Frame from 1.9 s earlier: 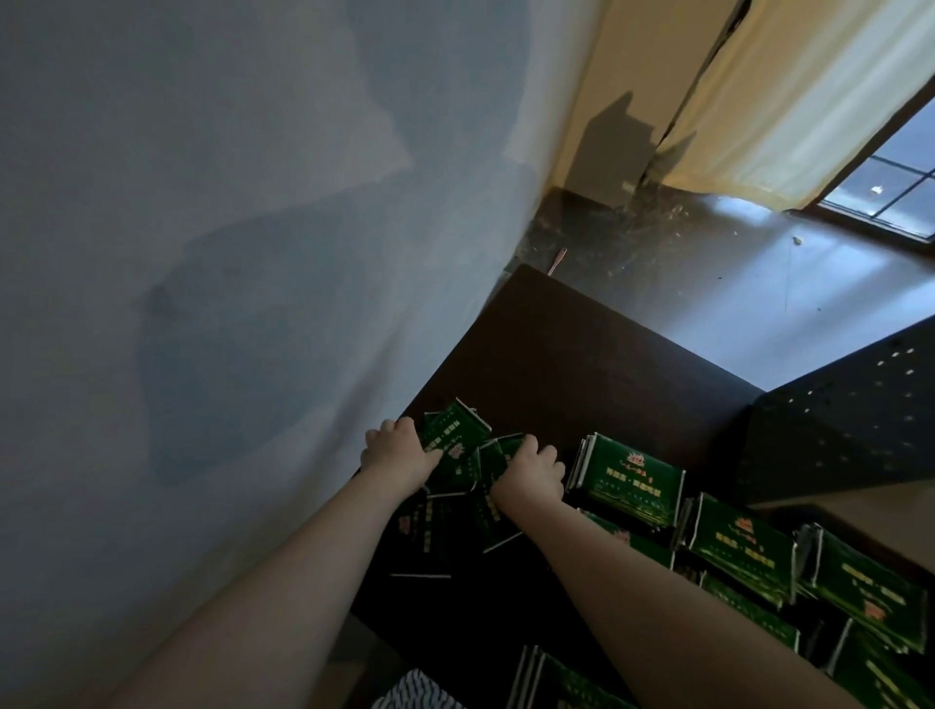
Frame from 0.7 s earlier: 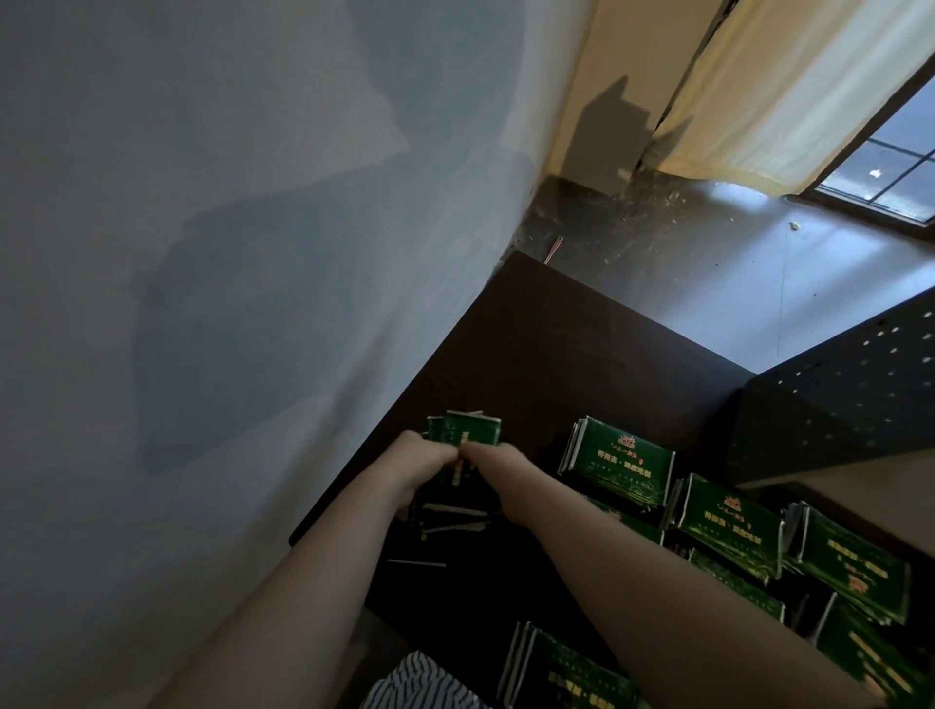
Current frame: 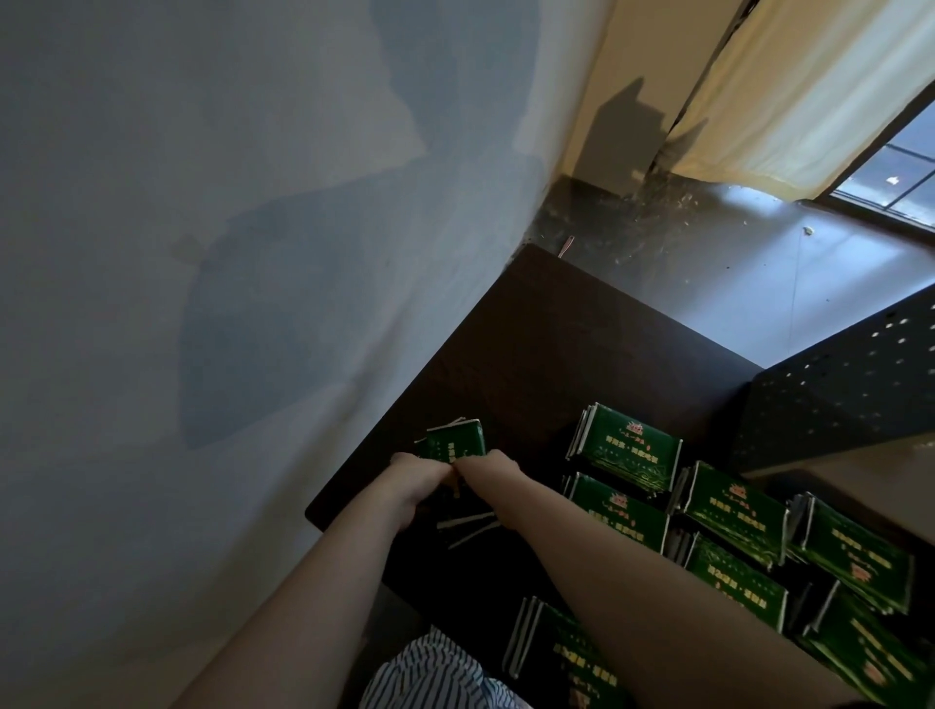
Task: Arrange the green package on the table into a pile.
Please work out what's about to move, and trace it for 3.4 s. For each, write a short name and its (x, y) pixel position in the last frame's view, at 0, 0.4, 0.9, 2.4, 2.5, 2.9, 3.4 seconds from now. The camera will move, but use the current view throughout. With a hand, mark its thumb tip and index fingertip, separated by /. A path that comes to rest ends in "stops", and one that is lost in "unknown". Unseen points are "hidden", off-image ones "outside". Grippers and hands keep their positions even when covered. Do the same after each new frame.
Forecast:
stack of green packets: (454, 465) (461, 434) (493, 445) (531, 451) (534, 450) (538, 453) (655, 460)
left hand: (469, 477)/(424, 462) (467, 463)/(412, 410) (459, 470)/(467, 420) (499, 452)/(468, 438) (501, 455)/(472, 438) (509, 460)/(479, 429) (678, 440)/(630, 397)
right hand: (452, 461)/(473, 470) (471, 450)/(474, 408) (495, 471)/(507, 421) (526, 462)/(527, 460) (527, 460)/(529, 457) (531, 458)/(533, 453) (688, 456)/(680, 458)

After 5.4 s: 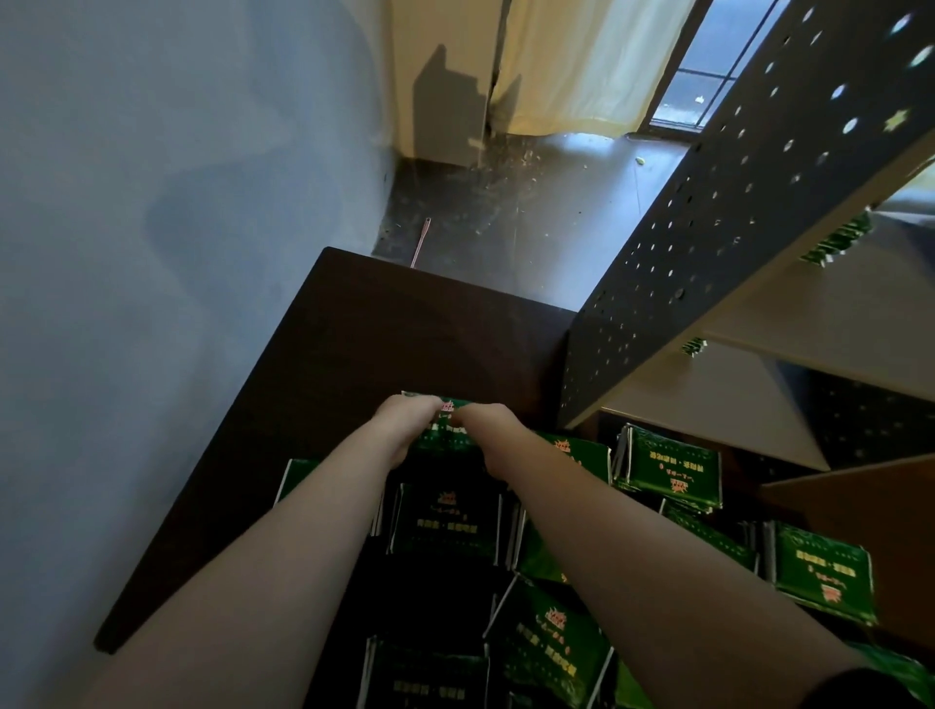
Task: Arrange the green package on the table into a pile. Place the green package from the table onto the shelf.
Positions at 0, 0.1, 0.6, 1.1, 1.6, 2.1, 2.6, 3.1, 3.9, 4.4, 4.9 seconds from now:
stack of green packets: (444, 428) (442, 416) (439, 412) (446, 398) (537, 433) (675, 436) (668, 360) (656, 342) (646, 335) (648, 357) (648, 357)
stack of green packets: (580, 458) (580, 458) (580, 458) (580, 458) (580, 458) (580, 458) (580, 458) (580, 458) (587, 474) (592, 484) (570, 468)
left hand: (440, 411)/(426, 418) (436, 399)/(421, 411) (427, 405)/(410, 407) (436, 388)/(432, 393) (545, 459)/(529, 442) (728, 475)/(718, 468) (682, 399)/(637, 391) (670, 424)/(653, 349) (634, 401)/(677, 334) (560, 479)/(538, 452) (553, 471)/(523, 459)
right hand: (455, 419)/(461, 419) (454, 412)/(480, 411) (448, 411)/(468, 412) (465, 390)/(470, 388) (596, 428)/(587, 440) (783, 464)/(777, 477) (762, 411)/(740, 421) (733, 403)/(721, 409) (721, 385)/(712, 376) (612, 493)/(624, 493) (589, 476)/(589, 477)

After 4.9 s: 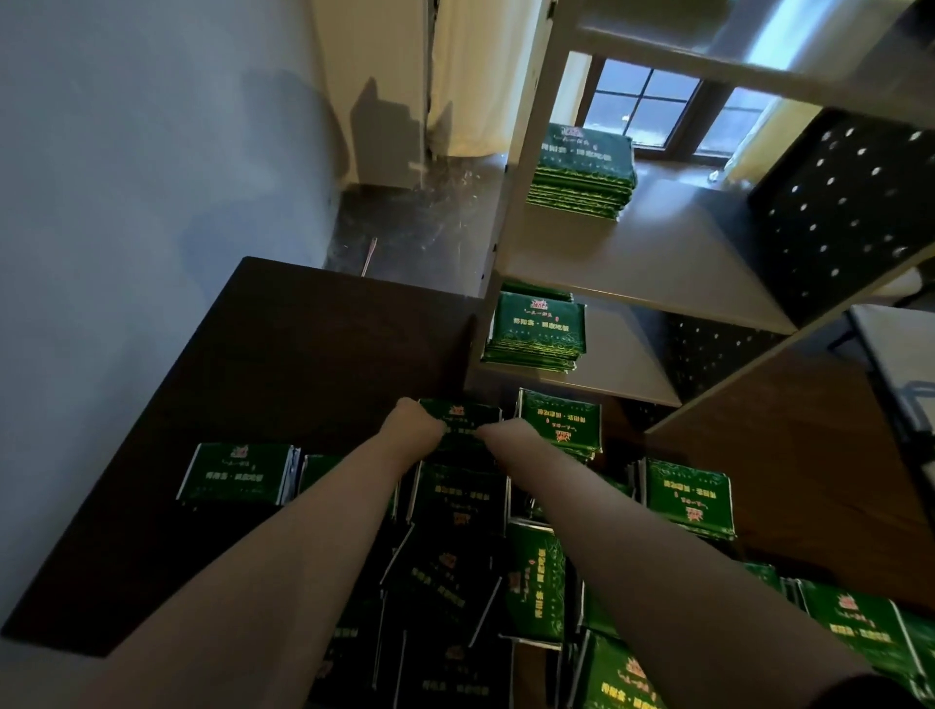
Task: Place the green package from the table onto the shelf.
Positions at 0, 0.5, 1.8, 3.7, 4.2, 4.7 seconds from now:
stack of green packets: (460, 427) (459, 417) (422, 409) (585, 299) (565, 280) (565, 295)
left hand: (442, 429)/(420, 424) (447, 426)/(436, 432) (418, 398)/(411, 404) (559, 291)/(543, 275) unknown
right hand: (476, 432)/(483, 436) (469, 430)/(473, 436) (447, 400)/(442, 407) (606, 288)/(595, 290) (580, 272)/(568, 282) (581, 272)/(567, 282)

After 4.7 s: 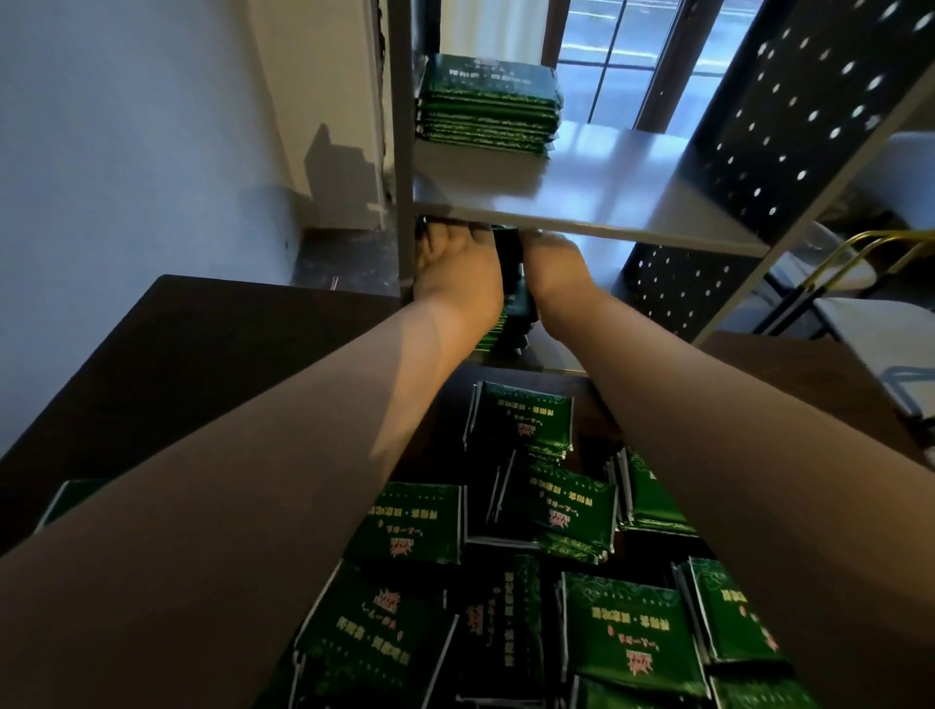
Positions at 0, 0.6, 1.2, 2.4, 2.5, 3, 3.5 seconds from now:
stack of green packets: (504, 256) (476, 253) stops
stack of green packets: (522, 420) (530, 418) (518, 424) (471, 421) (470, 423) (502, 431) (591, 347)
left hand: (466, 277)/(467, 214) (508, 386)/(503, 390) (503, 395)/(492, 403) (465, 391)/(463, 398) (453, 400)/(454, 409) (482, 414)/(482, 414) (562, 326)/(559, 323)
right hand: (520, 231)/(507, 247) (541, 371)/(545, 378) (542, 405)/(540, 407) (503, 389)/(501, 404) (490, 392)/(490, 409) (524, 398)/(533, 419) (621, 325)/(624, 337)

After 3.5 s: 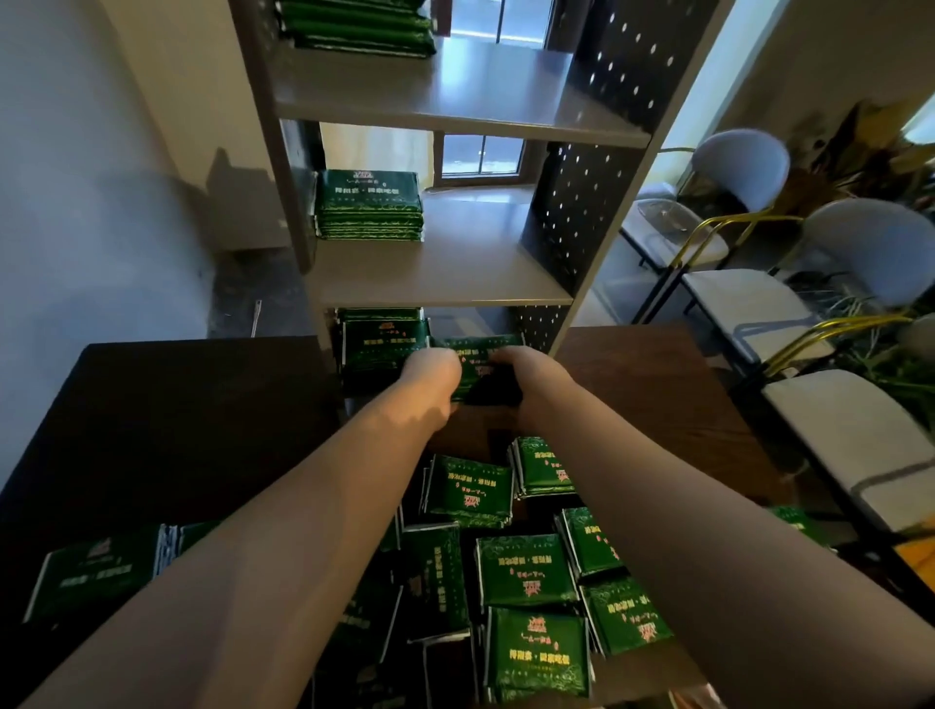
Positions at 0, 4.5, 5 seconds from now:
stack of green packets: (479, 368) (469, 324) (469, 324)
right hand: (484, 363)/(490, 368) (470, 480)/(474, 480) (454, 477)/(461, 477)

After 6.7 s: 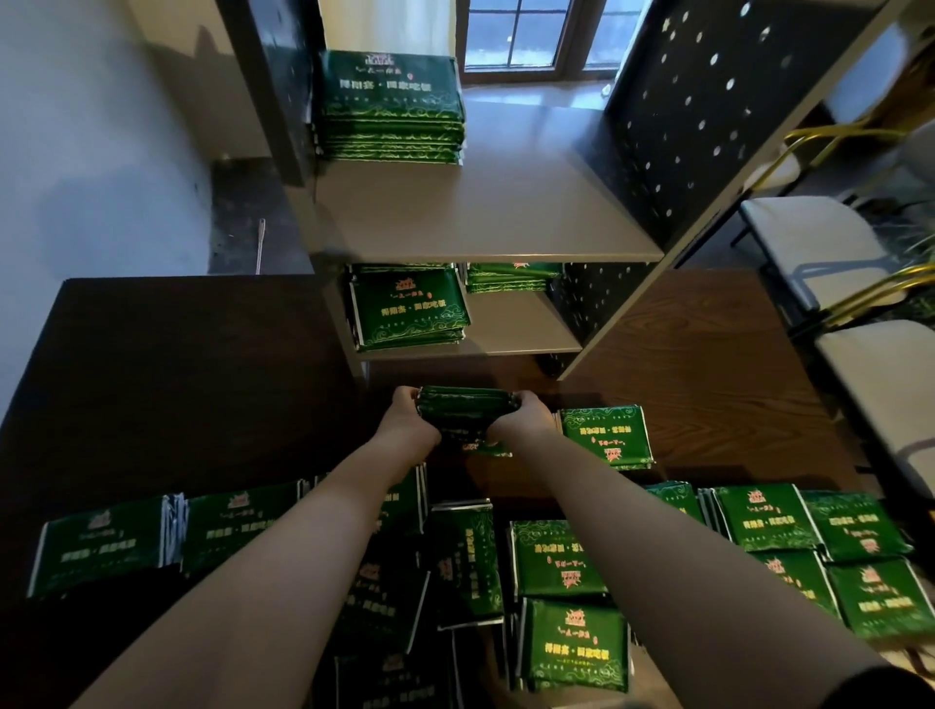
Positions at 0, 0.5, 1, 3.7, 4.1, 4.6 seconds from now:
stack of green packets: (466, 412) (481, 414) (513, 365) (513, 266) stops
left hand: (442, 437)/(426, 400) (460, 421)/(464, 413) (489, 371)/(483, 364) (487, 312)/(489, 314) (353, 485)/(345, 427) (349, 516)/(357, 464)
right hand: (493, 437)/(510, 404) (499, 413)/(501, 416) (539, 366)/(533, 368) (484, 336)/(486, 342) (382, 471)/(407, 452) (385, 506)/(406, 454)

